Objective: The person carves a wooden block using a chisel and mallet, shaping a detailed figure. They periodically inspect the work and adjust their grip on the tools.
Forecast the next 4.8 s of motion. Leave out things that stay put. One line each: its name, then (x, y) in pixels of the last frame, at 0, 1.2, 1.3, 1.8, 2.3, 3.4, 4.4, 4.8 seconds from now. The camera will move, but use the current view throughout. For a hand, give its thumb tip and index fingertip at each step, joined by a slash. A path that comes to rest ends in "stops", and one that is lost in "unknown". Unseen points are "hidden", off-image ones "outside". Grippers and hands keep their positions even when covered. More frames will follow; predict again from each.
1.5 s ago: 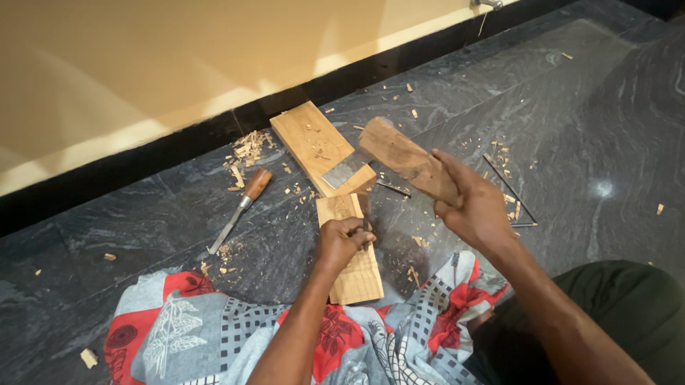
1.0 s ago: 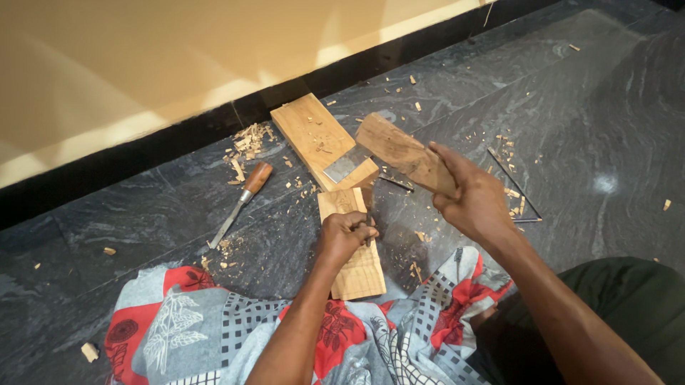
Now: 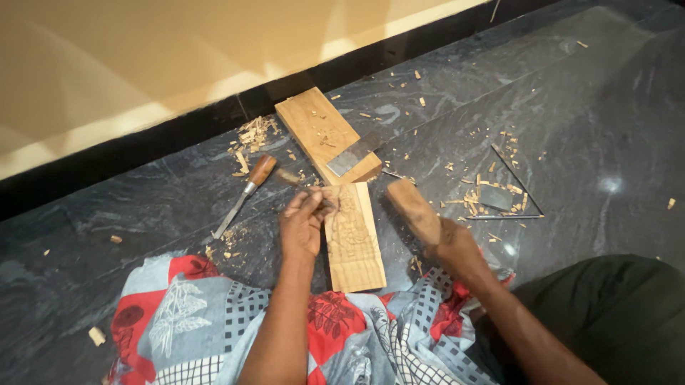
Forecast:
carved wooden block: (353, 237) (367, 233) (372, 216) (360, 205) (353, 206) (356, 213) (363, 243) (355, 241)
small thin chisel with wooden handle: (304, 187) (263, 207) (276, 201) hidden hidden (313, 186) (280, 211) (288, 213)
left hand: (317, 196)/(317, 191) (274, 205)/(277, 204) (285, 203)/(289, 201) (331, 200)/(337, 188) (327, 203)/(336, 188) (325, 205)/(331, 200) (291, 215)/(294, 211) (298, 218)/(300, 215)
right hand: (425, 250)/(426, 220) (381, 257)/(384, 226) (385, 248)/(384, 218) (385, 243)/(383, 204) (380, 243)/(379, 206) (375, 246)/(375, 213) (378, 251)/(380, 242) (375, 245)/(381, 220)

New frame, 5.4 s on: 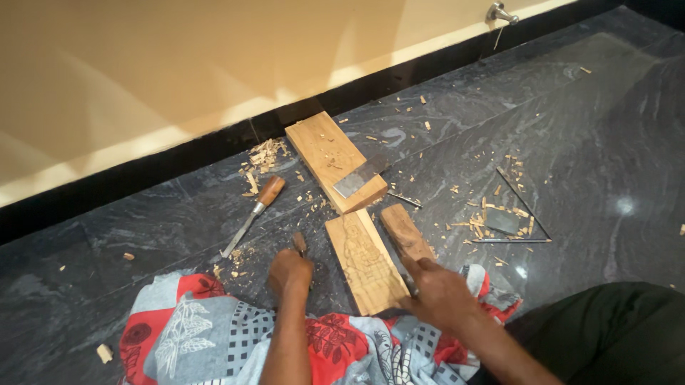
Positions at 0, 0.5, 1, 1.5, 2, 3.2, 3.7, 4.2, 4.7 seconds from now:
small thin chisel with wooden handle: (303, 257) (297, 263) (295, 261) (293, 250) (290, 243) stops
left hand: (304, 259)/(298, 262) (282, 250)/(264, 262) (296, 259)/(276, 266) (299, 254)/(283, 254) (292, 242)/(296, 243) (297, 239)/(298, 237) (297, 244)/(298, 243) (298, 240)/(300, 242) (304, 252)/(287, 236)
right hand: (401, 304)/(408, 257) (475, 305)/(481, 272) (564, 257)/(572, 246) (601, 246)/(604, 241) (576, 251)/(579, 242) (428, 266)/(437, 262) (428, 265)/(436, 263) (428, 267)/(438, 264) (428, 262)/(435, 248)

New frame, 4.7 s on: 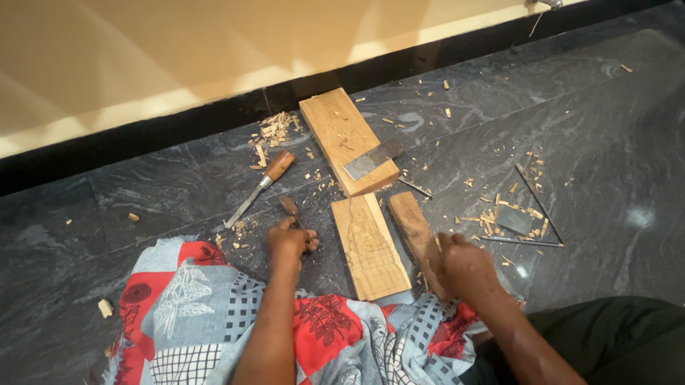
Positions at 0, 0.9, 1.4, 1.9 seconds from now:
carved wooden block: (369, 247) (380, 211) (399, 206) (394, 205)
small thin chisel with wooden handle: (296, 221) (295, 235) stops
left hand: (308, 233)/(293, 216) (373, 208)/(377, 204) (359, 183)/(385, 174) (334, 182)/(369, 202)
right hand: (432, 254)/(441, 242) (375, 271)/(428, 211) (418, 263)/(425, 220) (415, 266)/(429, 216)

